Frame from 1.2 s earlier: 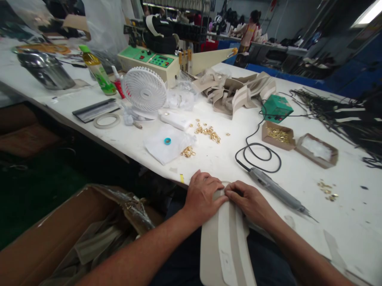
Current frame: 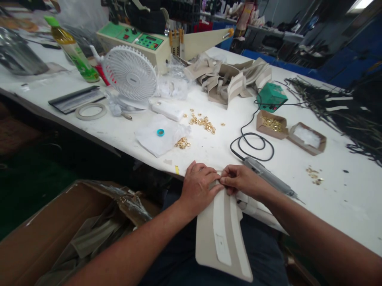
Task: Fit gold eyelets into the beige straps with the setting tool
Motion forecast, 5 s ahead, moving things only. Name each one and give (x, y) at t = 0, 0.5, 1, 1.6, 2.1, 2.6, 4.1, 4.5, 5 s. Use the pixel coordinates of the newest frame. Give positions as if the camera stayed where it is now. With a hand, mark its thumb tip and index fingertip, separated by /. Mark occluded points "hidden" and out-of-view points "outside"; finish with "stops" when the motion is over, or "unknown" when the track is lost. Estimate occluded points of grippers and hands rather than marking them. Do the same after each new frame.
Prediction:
grey corded electric setting tool: (270, 177) (270, 177) (270, 177) (284, 163) (279, 156) (275, 156) (269, 160) (268, 163) (269, 163)
right hand: (219, 182)/(225, 181) (222, 184)/(225, 184) (248, 175)/(250, 175) (286, 167)/(272, 163) (246, 157)/(250, 166) (240, 158)/(244, 168) (231, 165)/(237, 170) (229, 169)/(238, 173) (228, 171)/(240, 174)

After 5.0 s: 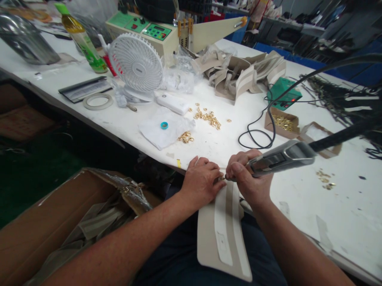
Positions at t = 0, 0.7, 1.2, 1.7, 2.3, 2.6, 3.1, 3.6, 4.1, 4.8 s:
beige bag panel with white strip and handle: (222, 226) (222, 225) (223, 225) (229, 218) (219, 222) (216, 222) (217, 223) (216, 223) (221, 223) (219, 246)
grey corded electric setting tool: (276, 160) (275, 165) (277, 161) (281, 162) (288, 165) (284, 160) (269, 151) (267, 156) (259, 161) (266, 175)
left hand: (227, 180)/(222, 179) (225, 180)/(221, 180) (227, 181)/(221, 181) (228, 179)/(223, 178) (226, 181)/(225, 176) (225, 181)/(224, 176) (226, 182)/(223, 180) (224, 185)/(223, 173) (223, 186)/(223, 174) (206, 255)/(201, 276)
right hand: (230, 165)/(243, 170) (230, 167)/(240, 173) (233, 164)/(243, 170) (239, 161)/(247, 168) (243, 163)/(250, 170) (242, 161)/(248, 168) (231, 159)/(240, 165) (237, 159)/(241, 166) (258, 167)/(258, 158) (247, 230)/(238, 224)

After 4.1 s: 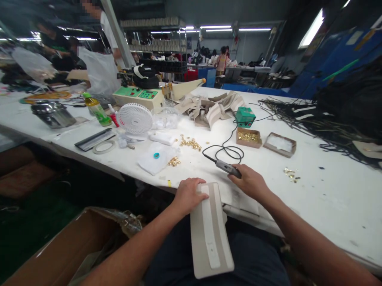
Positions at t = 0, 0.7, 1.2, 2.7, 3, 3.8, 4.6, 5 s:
beige bag panel with white strip and handle: (208, 228) (197, 235) (168, 233) (177, 211) (194, 217) (203, 215) (209, 223) (210, 220)
grey corded electric setting tool: (232, 170) (240, 177) stops
left hand: (206, 195)/(205, 185) (184, 236)/(178, 246) (176, 258)/(180, 235) (175, 220)/(179, 211) (193, 230)/(199, 214) (203, 239)/(211, 217) (217, 201)/(216, 189) (217, 196)/(218, 190)
right hand: (231, 174)/(231, 168) (222, 223)/(219, 223) (182, 207)/(178, 214) (185, 213)/(183, 216) (201, 217)/(199, 220) (215, 236)/(209, 218) (224, 196)/(221, 205) (219, 190)/(220, 197)

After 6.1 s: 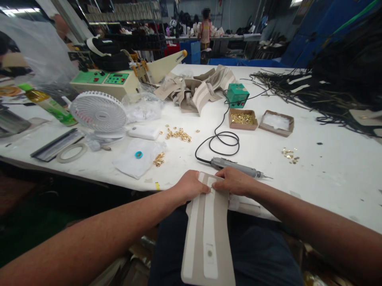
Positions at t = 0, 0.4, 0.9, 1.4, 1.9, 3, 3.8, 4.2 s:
beige bag panel with white strip and handle: (208, 229) (205, 229) (214, 212) (212, 202) (209, 213) (205, 232) stops
left hand: (210, 191)/(211, 186) (209, 189)/(207, 174) (216, 184)/(212, 180) (215, 185)/(209, 179) (213, 186)/(211, 182) (213, 193)/(212, 187) stops
right hand: (215, 187)/(216, 190) (215, 186)/(217, 189) (218, 181)/(217, 169) (311, 165)/(307, 162) (304, 162)/(301, 165) (214, 183)/(218, 191) (211, 187)/(215, 188) (210, 186)/(216, 190)

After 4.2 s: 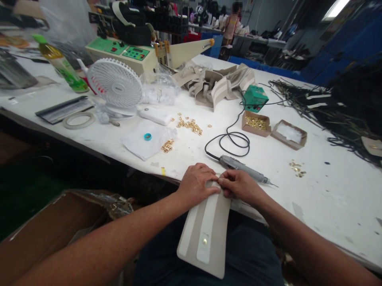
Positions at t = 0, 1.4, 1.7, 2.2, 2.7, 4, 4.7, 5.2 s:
beige bag panel with white strip and handle: (207, 225) (207, 226) (206, 226) (206, 226) (206, 225) (209, 230) (214, 234) (216, 238)
grey corded electric setting tool: (244, 169) (256, 155) (255, 156) (252, 157) (250, 156) (253, 172) stops
left hand: (218, 190)/(218, 182) (219, 191)/(218, 183) (219, 191)/(217, 183) (219, 190)/(217, 183) (219, 190)/(218, 184) (218, 202)/(216, 190) (219, 215)/(220, 211) (219, 209)/(221, 219)
right hand: (217, 181)/(222, 186) (225, 160)/(231, 169) (224, 161)/(229, 168) (220, 164)/(228, 169) (220, 164)/(225, 171) (223, 215)/(223, 191) (220, 220)/(221, 218) (225, 223)/(220, 225)

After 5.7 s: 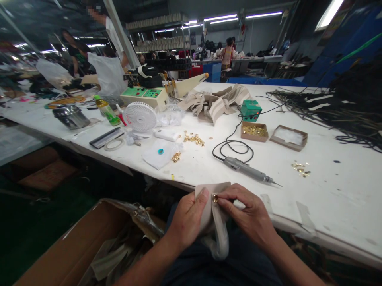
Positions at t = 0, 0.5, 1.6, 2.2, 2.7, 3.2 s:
beige bag panel with white strip and handle: (210, 211) (216, 199) (221, 229) (215, 208) (211, 211) (215, 208)
left hand: (210, 190)/(219, 198) (217, 202)/(228, 198) (223, 189)/(221, 202) (220, 187)/(223, 198) (208, 202)/(215, 197) (209, 216)/(217, 211)
right hand: (220, 201)/(218, 202) (226, 207)/(222, 201) (232, 198)/(231, 202) (230, 196)/(231, 205) unknown

